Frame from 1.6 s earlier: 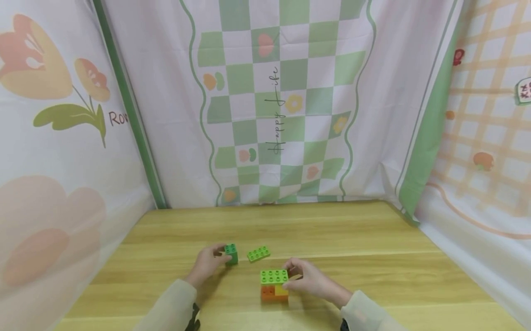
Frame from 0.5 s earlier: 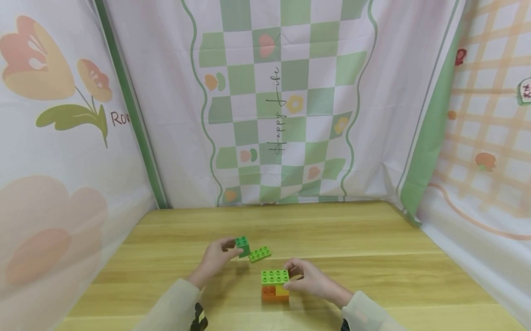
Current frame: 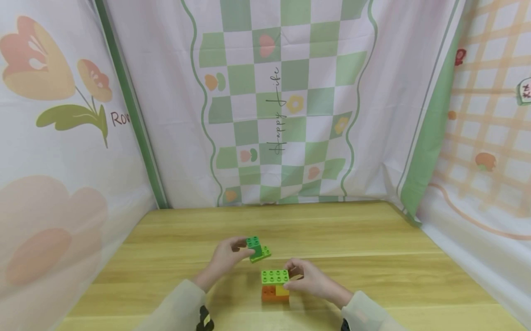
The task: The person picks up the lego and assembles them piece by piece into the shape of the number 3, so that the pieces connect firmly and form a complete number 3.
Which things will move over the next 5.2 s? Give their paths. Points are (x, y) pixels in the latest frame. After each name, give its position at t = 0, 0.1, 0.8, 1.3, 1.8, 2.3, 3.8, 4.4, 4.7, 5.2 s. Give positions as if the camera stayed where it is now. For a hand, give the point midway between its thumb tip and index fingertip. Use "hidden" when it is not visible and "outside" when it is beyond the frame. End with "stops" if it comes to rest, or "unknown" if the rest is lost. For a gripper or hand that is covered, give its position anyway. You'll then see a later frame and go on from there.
dark green square brick: (254, 246) (256, 247) (274, 255) (280, 262) (281, 266) stops
left hand: (262, 245) (265, 245) (283, 252) (288, 259) (291, 264) (292, 265) (294, 268) stops

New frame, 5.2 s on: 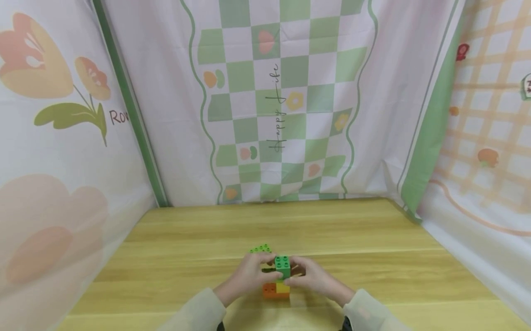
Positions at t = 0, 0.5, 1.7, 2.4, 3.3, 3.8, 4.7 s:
left hand: (295, 268) (295, 268) (270, 244) (262, 241) (264, 247) (267, 251) (268, 253)

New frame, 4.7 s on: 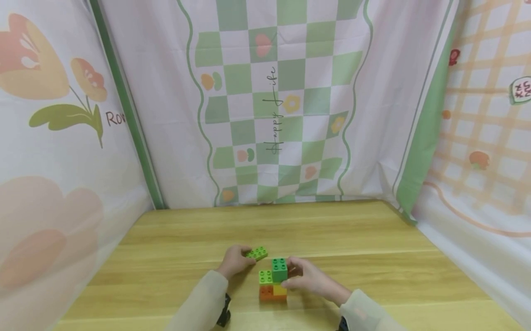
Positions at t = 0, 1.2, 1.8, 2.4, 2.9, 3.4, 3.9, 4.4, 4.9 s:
lime green flat plate: (257, 254) (256, 247) (264, 249) (269, 256) (271, 260) (273, 262) stops
left hand: (265, 255) (263, 248) (272, 250) (276, 256) (280, 259) (282, 262) stops

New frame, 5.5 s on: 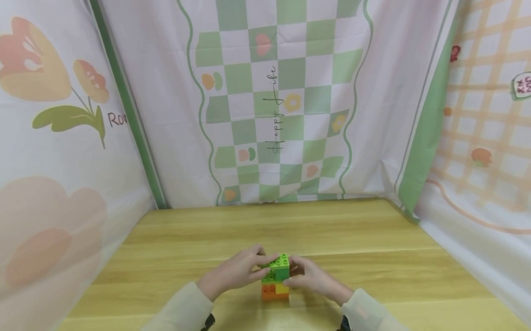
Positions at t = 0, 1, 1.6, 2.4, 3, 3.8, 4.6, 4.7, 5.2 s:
dark green square brick: (282, 273) (282, 273) (282, 271) (278, 263) (277, 260) (276, 255) (274, 247) stops
lime green flat plate: (278, 262) (276, 262) (275, 260) (273, 251) (270, 248) (270, 243) (268, 237) stops
orange, yellow and lime brick stack: (275, 289) (275, 289) (275, 288) (273, 283) (272, 282) (272, 278) (272, 271) stops
left hand: (285, 264) (285, 264) (285, 263) (281, 249) (270, 253) (271, 264) (270, 259) (271, 259) (273, 263)
right hand: (293, 275) (292, 275) (292, 274) (290, 268) (289, 266) (288, 261) (289, 254) stops

